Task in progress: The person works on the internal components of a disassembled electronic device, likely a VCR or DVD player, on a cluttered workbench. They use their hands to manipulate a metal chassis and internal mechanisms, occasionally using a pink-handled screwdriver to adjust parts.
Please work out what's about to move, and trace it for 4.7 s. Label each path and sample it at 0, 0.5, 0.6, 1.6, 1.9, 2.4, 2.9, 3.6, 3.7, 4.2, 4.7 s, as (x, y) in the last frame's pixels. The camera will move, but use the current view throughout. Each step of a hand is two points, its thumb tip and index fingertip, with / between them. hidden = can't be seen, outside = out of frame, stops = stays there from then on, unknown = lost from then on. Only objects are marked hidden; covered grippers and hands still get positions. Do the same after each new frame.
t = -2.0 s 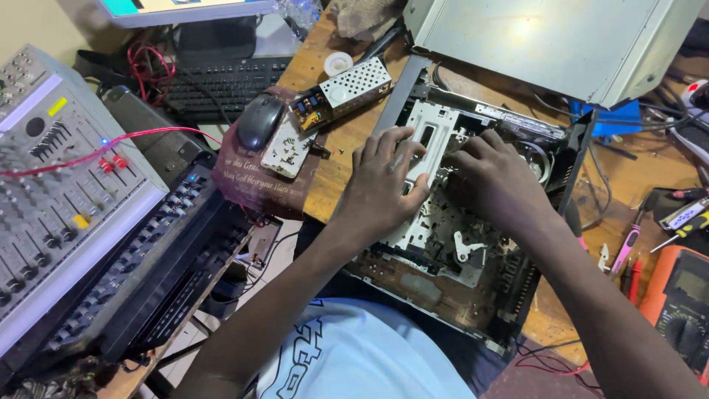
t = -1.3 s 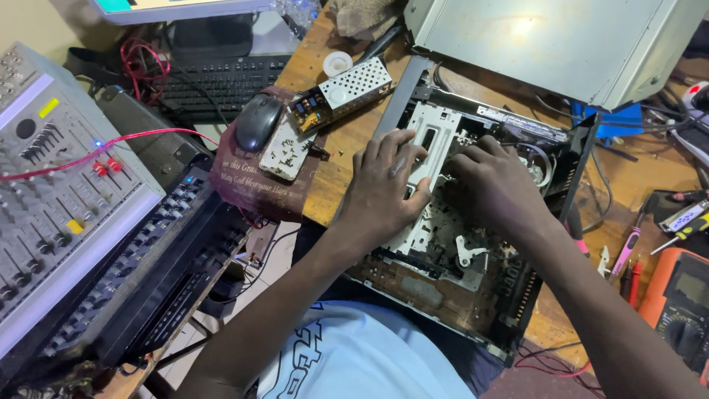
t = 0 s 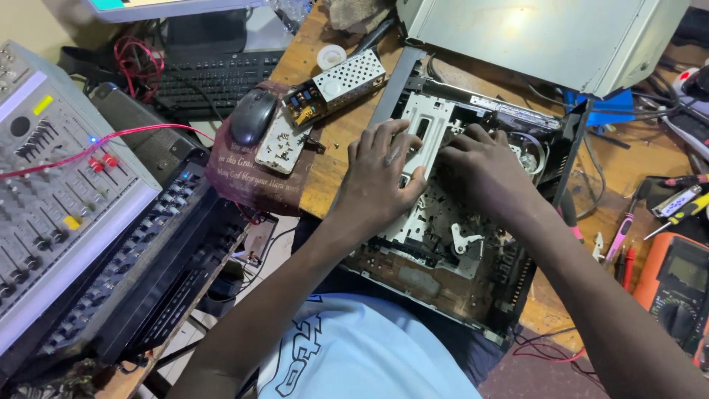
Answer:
left hand: (420, 172)/(417, 151) (419, 172)/(416, 150) (420, 173)/(416, 150) (419, 174)/(424, 147) (420, 194)/(415, 163) (419, 194)/(414, 162) (419, 194)/(414, 162) (429, 210)/(425, 196) (427, 212)/(420, 199) (423, 212)/(427, 196) (422, 209)/(429, 190)

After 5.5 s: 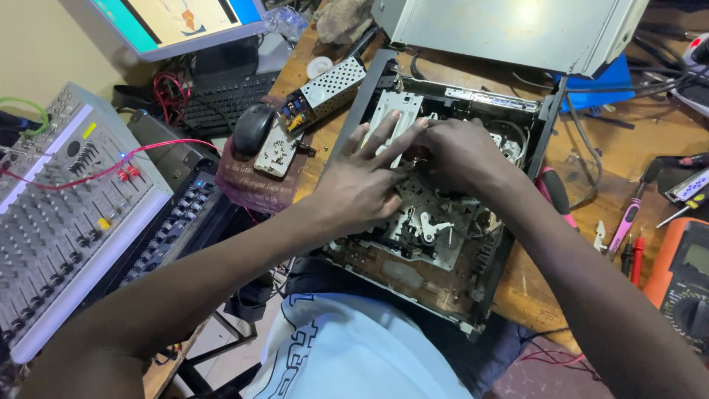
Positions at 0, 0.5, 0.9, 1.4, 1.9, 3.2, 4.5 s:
left hand: (397, 198)/(404, 179) (396, 198)/(404, 180) (402, 182)/(408, 170) (379, 167)/(367, 125) (374, 165)/(366, 126) (373, 164)/(366, 130) (372, 166)/(365, 132)
right hand: (426, 164)/(424, 156) (429, 160)/(424, 159) (430, 169)/(419, 162) (425, 161)/(414, 162) (425, 162)/(407, 153) (445, 160)/(415, 149) (428, 154)/(419, 152)

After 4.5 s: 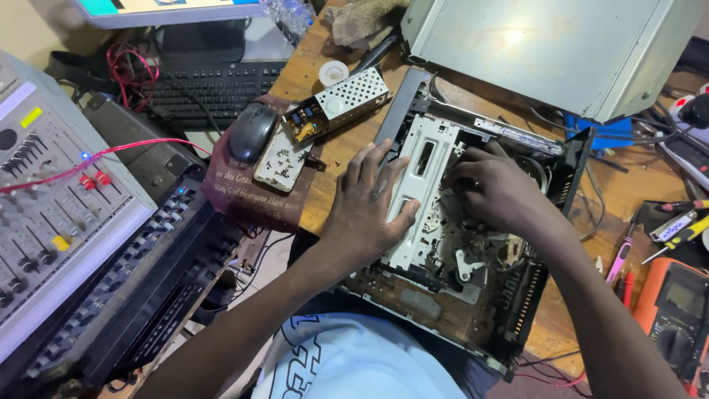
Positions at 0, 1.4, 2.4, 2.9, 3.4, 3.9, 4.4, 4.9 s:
left hand: (415, 203)/(405, 164) (415, 204)/(404, 162) (416, 204)/(407, 161) (416, 203)/(407, 162) (431, 237)/(405, 167) (431, 237)/(423, 173) (417, 212)/(414, 166) (425, 243)/(409, 176)
right hand: (466, 191)/(453, 186) (444, 195)/(450, 190) (446, 193)/(459, 192) (443, 199)/(460, 197) (456, 203)/(456, 196) (458, 205)/(449, 193) (449, 201)/(443, 192) (452, 210)/(446, 202)

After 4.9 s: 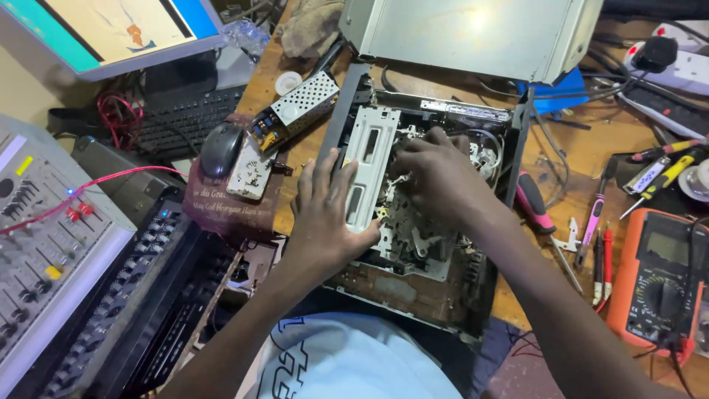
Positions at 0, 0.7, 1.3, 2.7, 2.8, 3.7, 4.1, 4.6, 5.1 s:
left hand: (379, 224)/(356, 162) (335, 188)/(308, 151) (333, 190)/(308, 146) (329, 190)/(317, 151) (325, 188)/(312, 152) (325, 188)/(313, 151) (368, 219)/(347, 164) stops
right hand: (404, 189)/(398, 182) (400, 210)/(397, 203) (401, 213)/(397, 209) (405, 203)/(393, 191) (401, 199)/(390, 191) (407, 204)/(397, 198) (406, 211)/(392, 201) (408, 205)/(383, 188) (400, 208)/(399, 209)

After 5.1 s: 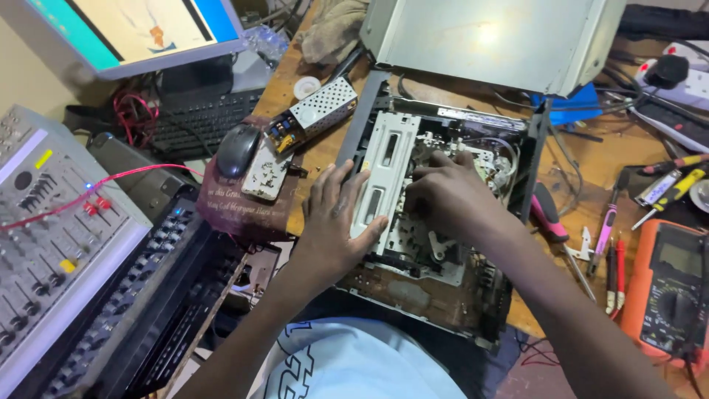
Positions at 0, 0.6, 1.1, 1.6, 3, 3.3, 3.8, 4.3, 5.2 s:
open VCR chassis with tape mechanism: (423, 205) (423, 205) (423, 205) (423, 205) (420, 206) (419, 204) (422, 199) (430, 189) (424, 183)
left hand: (388, 218)/(368, 172) (388, 206)/(369, 161) (387, 214)/(361, 172) (409, 218)/(416, 190) (402, 263)/(374, 191) (372, 269)/(386, 241) (351, 242)/(373, 228) (349, 197)/(378, 194) (388, 214)/(331, 173)
right hand: (416, 213)/(415, 214) (425, 184)/(420, 180) (421, 183)/(413, 184) (420, 190)/(413, 179) (432, 139)/(422, 110) (432, 131)/(420, 114) (453, 135)/(438, 124) (481, 129)/(471, 104) (475, 118)/(462, 102)

